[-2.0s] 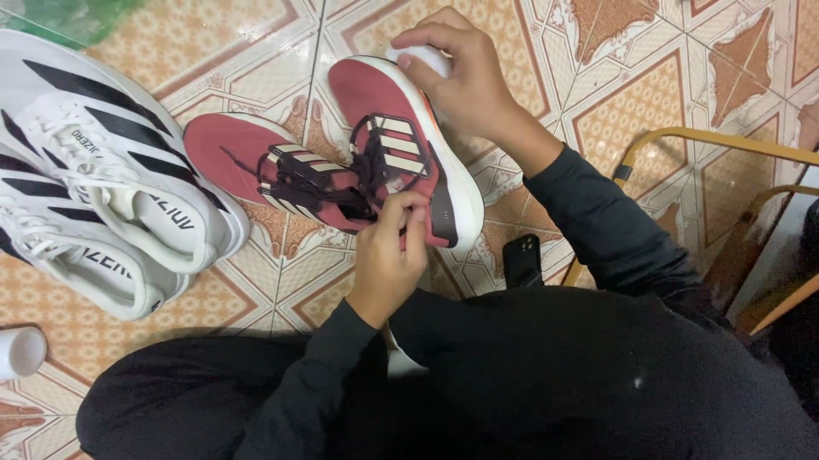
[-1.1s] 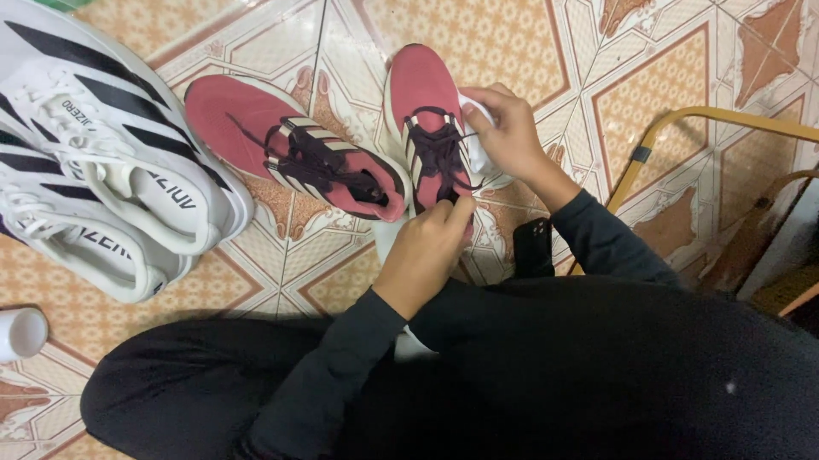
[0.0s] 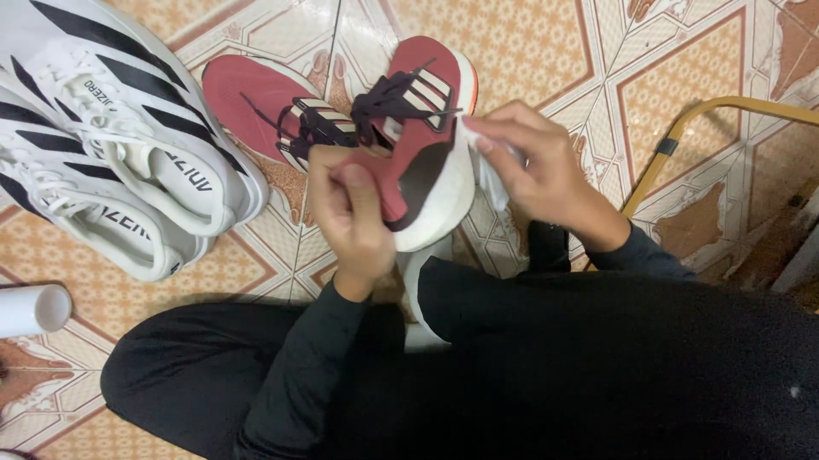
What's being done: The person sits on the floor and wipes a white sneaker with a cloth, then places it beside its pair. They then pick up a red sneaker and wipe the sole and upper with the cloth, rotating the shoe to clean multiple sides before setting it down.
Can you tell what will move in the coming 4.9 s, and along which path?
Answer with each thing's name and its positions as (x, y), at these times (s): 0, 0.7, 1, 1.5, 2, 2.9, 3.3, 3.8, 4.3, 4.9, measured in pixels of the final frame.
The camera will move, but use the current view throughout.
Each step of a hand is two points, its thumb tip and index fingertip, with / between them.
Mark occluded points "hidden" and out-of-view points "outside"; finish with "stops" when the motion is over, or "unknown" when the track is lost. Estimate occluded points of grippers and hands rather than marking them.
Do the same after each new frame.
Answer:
red sneaker with dark laces: (420, 138) (414, 142) (414, 142) (413, 147) (412, 142) (448, 100) (442, 86) (347, 70) (306, 69) (311, 72)
white wiping cloth: (486, 166) (478, 168) (482, 226) (474, 223) (494, 188) (541, 104) (537, 105) (422, 105) (455, 131) (434, 157)
left hand: (343, 167)/(377, 174) (334, 160)/(364, 171) (338, 164)/(370, 176) (341, 173)/(364, 181) (321, 173)/(347, 188) (423, 133)/(386, 127) (421, 150)/(381, 131) (297, 109)/(300, 107) (198, 76)/(238, 58) (225, 85)/(243, 41)
right hand: (474, 140)/(460, 123) (468, 138)/(454, 125) (468, 223)/(437, 227) (476, 199)/(448, 202) (471, 236)/(429, 219) (532, 145)/(501, 135) (531, 138)/(490, 132) (425, 117)/(413, 122) (461, 125)/(450, 122) (444, 134)/(430, 118)

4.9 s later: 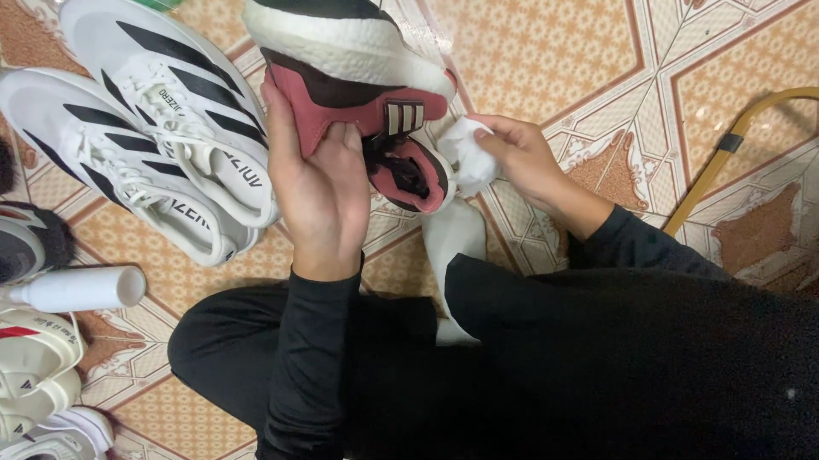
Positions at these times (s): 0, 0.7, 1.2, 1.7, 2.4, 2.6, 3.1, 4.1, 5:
red sneaker with dark laces: (348, 79) (382, 80) (413, 80) (424, 81) (461, 89) (468, 98) (496, 124) (419, 160) (425, 156)
white wiping cloth: (468, 156) (472, 138) (472, 126) (499, 130) (511, 127) (514, 131) (559, 156) (500, 117) (502, 102)
left hand: (271, 95)/(289, 53) (325, 104)/(354, 98) (374, 122)/(384, 148) (384, 125)/(392, 158) (433, 141)/(421, 171) (450, 148)/(428, 173) (502, 172)/(467, 189) (380, 128)/(348, 152) (389, 132)/(350, 153)
right hand: (478, 133)/(465, 117) (477, 114)/(471, 93) (473, 111)/(477, 72) (521, 119)/(555, 95) (524, 111)/(524, 115) (537, 112)/(528, 118) (588, 130)/(565, 127) (493, 99)/(492, 90) (502, 85)/(493, 72)

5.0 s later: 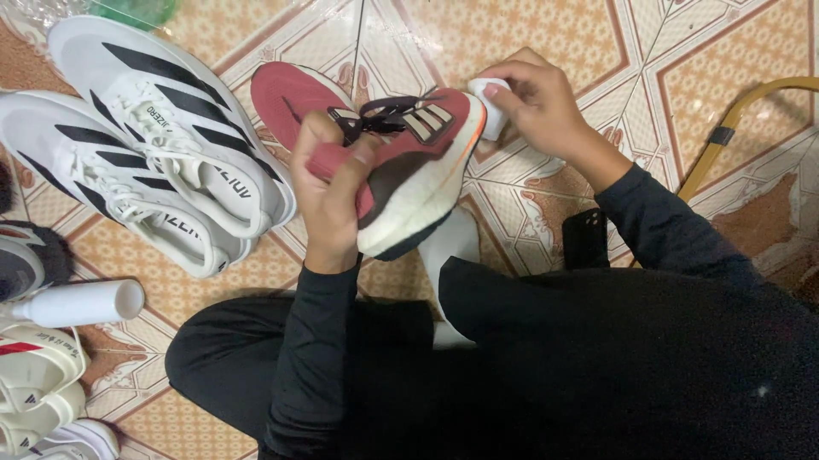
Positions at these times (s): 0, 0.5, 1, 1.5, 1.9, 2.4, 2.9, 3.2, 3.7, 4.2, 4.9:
red sneaker with dark laces: (407, 164) (428, 168) (435, 177) (439, 176) (439, 179) (436, 176) (430, 172) (428, 171) (432, 165) (431, 74) (436, 85)
red sneaker with dark laces: (314, 112) (314, 112) (314, 112) (314, 112) (314, 112) (314, 112) (314, 112) (314, 112) (314, 112) (314, 112) (348, 168)
white wiping cloth: (489, 105) (508, 131) (508, 141) (500, 151) (505, 148) (497, 155) (476, 179) (476, 170) (430, 262) (606, 101) (507, 164)
left hand: (370, 142)/(332, 164) (401, 155)/(362, 172) (414, 161)/(376, 181) (419, 161)/(393, 180) (421, 166)/(395, 186) (411, 160)/(386, 180) (400, 156)/(373, 177) (400, 155)/(373, 174) (385, 156)/(363, 180) (514, 129)/(512, 121) (427, 228)/(392, 194)
right hand: (488, 88)/(479, 76) (500, 116)/(487, 110) (508, 133)/(495, 124) (504, 145)/(492, 143) (505, 138)/(497, 136) (497, 144)/(492, 145) (487, 185)/(476, 191) (484, 176)/(480, 178) (465, 265)/(430, 270) (652, 61)/(628, 62) (494, 172)/(481, 158)

